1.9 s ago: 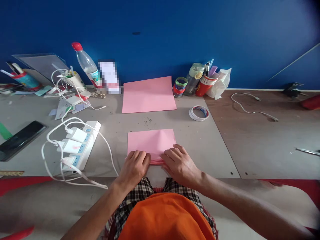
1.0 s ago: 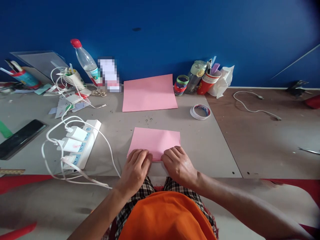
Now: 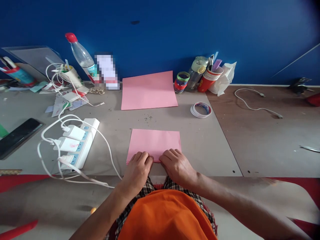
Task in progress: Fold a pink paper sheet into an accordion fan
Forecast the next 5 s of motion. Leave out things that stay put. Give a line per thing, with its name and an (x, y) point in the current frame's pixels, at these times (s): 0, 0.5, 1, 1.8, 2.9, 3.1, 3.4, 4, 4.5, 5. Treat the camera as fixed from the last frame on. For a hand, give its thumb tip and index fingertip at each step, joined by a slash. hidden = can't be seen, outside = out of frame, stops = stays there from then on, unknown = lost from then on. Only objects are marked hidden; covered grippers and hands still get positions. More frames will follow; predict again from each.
pink paper sheet with pleated edge: (154, 146) (154, 146) (154, 146) (154, 145) (154, 146) (155, 146) (155, 146) (155, 147) (155, 147) (155, 154)
left hand: (148, 162)/(152, 163) (147, 162)/(151, 164) (149, 159)/(152, 161) (147, 159)/(151, 161) (148, 176)/(150, 159) (147, 177)/(148, 160) (144, 177)/(144, 160) (145, 174)/(146, 161) (143, 164)/(147, 164) (144, 164)/(147, 169)
right hand: (163, 161)/(162, 163) (163, 161)/(163, 164) (164, 159)/(164, 162) (164, 158)/(164, 161) (178, 170)/(171, 159) (183, 170)/(175, 158) (187, 171)/(179, 159) (193, 167)/(186, 156) (173, 160)/(171, 161) (172, 164)/(172, 168)

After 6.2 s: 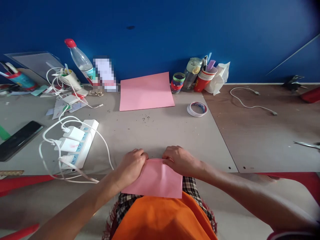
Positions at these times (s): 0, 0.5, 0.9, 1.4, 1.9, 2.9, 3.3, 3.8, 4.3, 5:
left hand: (144, 159)/(146, 164) (146, 158)/(146, 163) (144, 160)/(146, 163) (143, 159)/(145, 163) (144, 157)/(145, 163) (144, 153)/(146, 158) (143, 154)/(145, 158) (141, 161)/(144, 163) (139, 169)/(147, 160) (134, 172)/(143, 159)
right hand: (165, 160)/(166, 162) (164, 157)/(165, 159) (164, 158)/(166, 160) (159, 158)/(161, 158) (158, 157)/(159, 158) (167, 153)/(163, 155) (167, 154)/(164, 155) (167, 158)/(168, 162) (175, 162)/(168, 161) (186, 161)/(175, 159)

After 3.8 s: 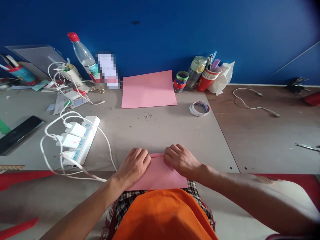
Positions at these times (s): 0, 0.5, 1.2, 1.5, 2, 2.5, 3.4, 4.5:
pink paper sheet with pleated edge: (156, 172) (158, 172) (158, 170) (158, 170) (158, 171) (161, 169) (156, 164) (158, 152)
left hand: (143, 159)/(145, 161) (140, 167)/(149, 158) (136, 169)/(145, 156) (136, 169)/(145, 156) (136, 169)/(144, 156) (137, 168)/(146, 155) (137, 152)/(143, 145) (142, 141)/(146, 135)
right hand: (169, 156)/(170, 160) (177, 160)/(170, 160) (188, 159)/(177, 157) (196, 160)/(182, 158) (185, 144)/(176, 144) (175, 153)/(172, 155) (173, 147)/(168, 148) (173, 135)/(166, 126)

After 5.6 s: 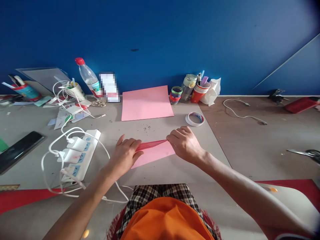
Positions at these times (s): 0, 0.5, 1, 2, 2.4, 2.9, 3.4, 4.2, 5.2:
pink paper sheet with pleated edge: (154, 153) (153, 148) (153, 125) (152, 148) stops
left hand: (141, 150)/(142, 145) (135, 146)/(142, 145) (136, 142)/(143, 137) (146, 160)/(149, 162) (151, 159)/(152, 163) (152, 159)/(153, 164) (153, 157)/(154, 162) stops
right hand: (173, 138)/(171, 142) (172, 139)/(169, 143) (181, 137)/(172, 136) (160, 159)/(161, 162) (159, 159)/(160, 162) (161, 160)/(160, 162) (162, 158)/(161, 161) (159, 158)/(161, 160) (162, 158)/(163, 161)

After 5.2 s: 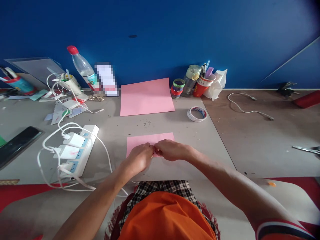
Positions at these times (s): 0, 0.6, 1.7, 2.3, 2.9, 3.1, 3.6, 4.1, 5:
left hand: (152, 154)/(152, 156) (151, 154)/(152, 155) (153, 153)/(152, 153) (151, 155)/(151, 156) (145, 158)/(149, 159) (140, 161)/(147, 159) (132, 161)/(143, 158) (128, 162)/(137, 159) (120, 162)/(127, 158)
right hand: (162, 154)/(163, 157) (162, 155)/(159, 158) (161, 155)/(161, 157) (162, 153)/(162, 152) (168, 156)/(165, 156) (175, 157)/(168, 156) (185, 157)/(178, 157) stops

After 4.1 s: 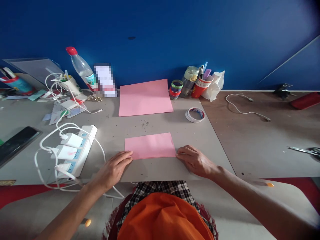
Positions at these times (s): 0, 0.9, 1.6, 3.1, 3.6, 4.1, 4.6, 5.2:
pink paper sheet with pleated edge: (150, 146) (149, 147) (150, 147) (155, 171) stops
left hand: (126, 163)/(135, 159) (118, 163)/(125, 158) (142, 159)/(144, 160) (146, 155)/(148, 158) (147, 157)/(146, 162) (147, 160)/(148, 164) (142, 171)/(149, 160) (134, 173)/(141, 162)
right hand: (183, 157)/(176, 158) (183, 157)/(176, 158) (175, 162)/(171, 153) (167, 153)/(166, 154) (164, 155)/(164, 159) (164, 160)/(165, 164) (166, 164)/(163, 163) (184, 162)/(174, 158)

